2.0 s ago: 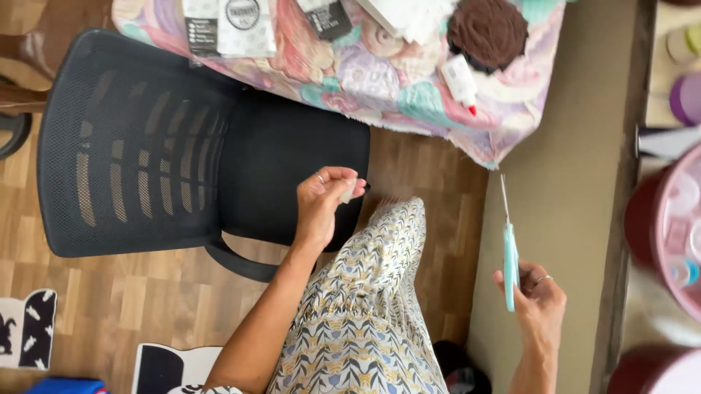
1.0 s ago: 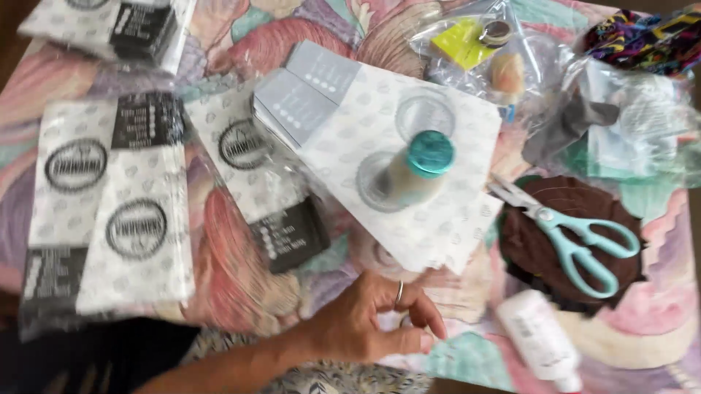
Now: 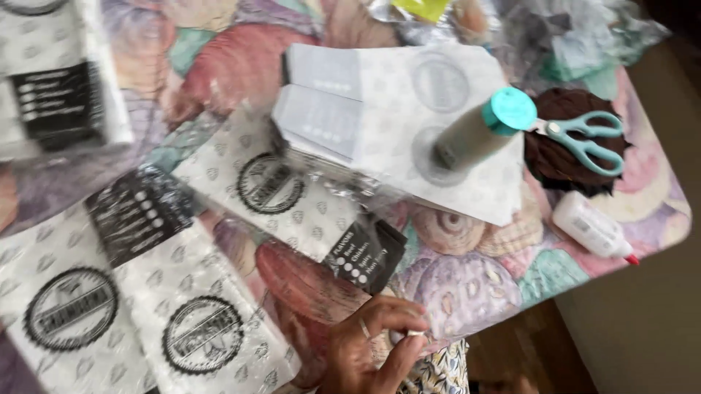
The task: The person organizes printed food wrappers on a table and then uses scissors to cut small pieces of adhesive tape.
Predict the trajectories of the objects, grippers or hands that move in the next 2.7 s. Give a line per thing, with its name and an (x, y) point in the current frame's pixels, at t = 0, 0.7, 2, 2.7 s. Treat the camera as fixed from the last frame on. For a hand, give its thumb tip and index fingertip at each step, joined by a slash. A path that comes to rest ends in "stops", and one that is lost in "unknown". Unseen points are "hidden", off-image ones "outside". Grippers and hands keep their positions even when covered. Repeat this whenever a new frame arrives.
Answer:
light blue scissors: (567, 136) (567, 136) outside outside
small roll of clear tape: (407, 336) (416, 332) hidden (447, 281)
round brown cloth pad: (574, 142) (574, 142) (556, 135) outside
left hand: (418, 333)/(424, 331) (412, 329)/(416, 313) (542, 115)/(516, 87) outside
right hand: outside/(485, 386) (641, 199)/(636, 197) (688, 268)/outside outside

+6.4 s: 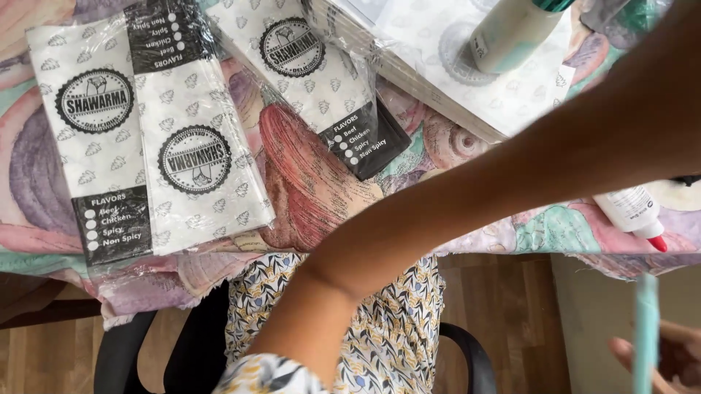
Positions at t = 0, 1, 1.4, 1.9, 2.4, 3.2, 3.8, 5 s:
light blue scissors: (646, 328) (517, 200) (517, 200) (517, 200) (517, 200) (517, 200) (517, 200) hidden
small roll of clear tape: hidden (449, 227) (418, 237) (364, 255) (304, 275) (95, 298) (155, 246) (89, 287)
wide plastic pack of shawarma wrappers: (148, 129) (148, 129) (148, 129) (148, 129) (148, 129) (148, 129) (166, 155) (98, 150)
left hand: (668, 111)/outside (435, 249)/(441, 233) (410, 265)/(415, 245) (350, 270)/(357, 269) (279, 300)/(284, 293) (71, 318)/(57, 308) (159, 256)/(122, 266) (97, 268)/(37, 293)
right hand: (611, 341)/(626, 328) (455, 251)/(466, 209) (419, 263)/(425, 243) (355, 283)/(361, 275) (291, 284)/(297, 257) (247, 282)/(246, 208) (283, 233)/(270, 227) (195, 252)/(194, 234)

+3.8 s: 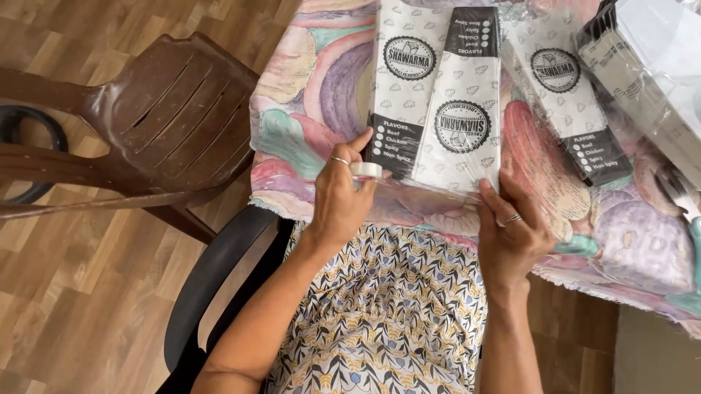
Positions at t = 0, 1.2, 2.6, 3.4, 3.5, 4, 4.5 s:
small roll of clear tape: (366, 170) (338, 165) (318, 182) (368, 228) (370, 233) (385, 246) (383, 245)
wide plastic pack of shawarma wrappers: (436, 96) (422, 72) (416, 87) (409, 105) stops
left hand: (387, 173)/(365, 169) (374, 157)/(338, 156) (336, 162)/(341, 145) (384, 251)/(370, 232) (378, 257)/(371, 237) (370, 255)/(384, 246) (373, 249)/(378, 249)
right hand: (483, 191)/(486, 179) (427, 176)/(441, 160) (456, 197)/(455, 203) (378, 247)/(388, 229) (372, 249)/(382, 230) (393, 250)/(388, 240) (383, 250)/(386, 238)

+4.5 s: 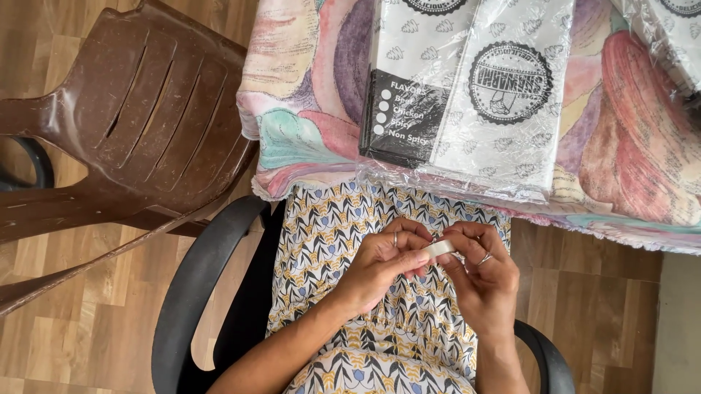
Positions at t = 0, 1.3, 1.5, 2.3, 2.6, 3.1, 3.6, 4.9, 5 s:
small roll of clear tape: (438, 250) (450, 254) (455, 252) (456, 263) (461, 265) (457, 266) (449, 246) (431, 245) (428, 246)
left hand: (427, 257)/(433, 255) (448, 258)/(441, 265) (459, 257)/(447, 262) (455, 266)/(455, 269) (454, 263)/(461, 264) (456, 269)/(459, 270) (449, 273)/(444, 258) (433, 260)/(436, 244) (431, 263)/(424, 253)
right hand: (439, 255)/(440, 241) (446, 248)/(458, 241) (457, 246)/(465, 241) (464, 251)/(472, 252) (462, 254)/(483, 252) (454, 256)/(477, 254) (471, 270)/(483, 250) (432, 260)/(444, 258) (431, 263)/(441, 260)

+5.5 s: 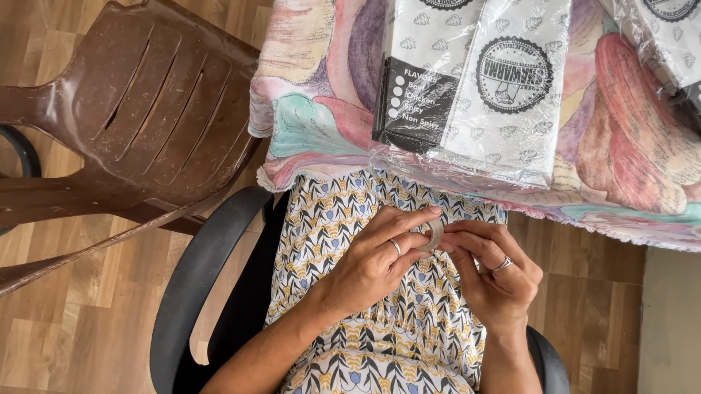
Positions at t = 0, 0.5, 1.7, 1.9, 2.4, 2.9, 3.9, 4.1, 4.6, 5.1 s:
small roll of clear tape: (429, 234) (434, 235) (401, 222) (382, 212) (155, 207) outside outside outside (294, 237) (295, 239)
brown plastic chair: (153, 104) (153, 104) (153, 104) (153, 104) (153, 104) (171, 92) (167, 68) (220, 0) (176, 82) (176, 82)
left hand: (432, 249)/(427, 244) (439, 255)/(433, 244) (418, 233)/(414, 208) (403, 228)/(401, 202) (95, 254)/(81, 221) outside outside (13, 140)/outside (306, 232)/(292, 220) (309, 234)/(289, 226)
right hand: (442, 242)/(448, 239) (449, 243)/(457, 232) (441, 207)/(443, 214) (426, 192)/(427, 198) (233, 179)/(216, 168) (180, 195)/(198, 178) (175, 15)/outside (186, 30)/outside (299, 192)/(280, 190) (285, 222)/(274, 216)

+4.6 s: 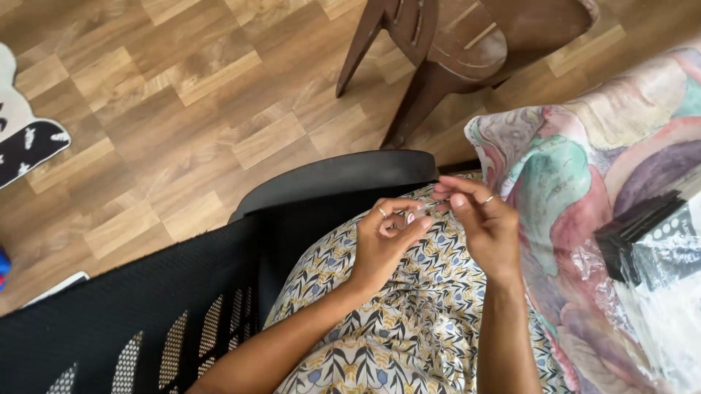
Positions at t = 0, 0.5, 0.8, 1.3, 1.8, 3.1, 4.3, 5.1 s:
small roll of clear tape: (414, 219) (404, 218) (423, 225) outside outside outside outside outside
left hand: (430, 226)/(423, 206) (418, 226)/(409, 206) (437, 235)/(431, 213) outside outside outside outside outside
right hand: (454, 195)/(442, 180) (409, 201)/(407, 189) (429, 209)/(426, 202) outside outside outside outside unknown

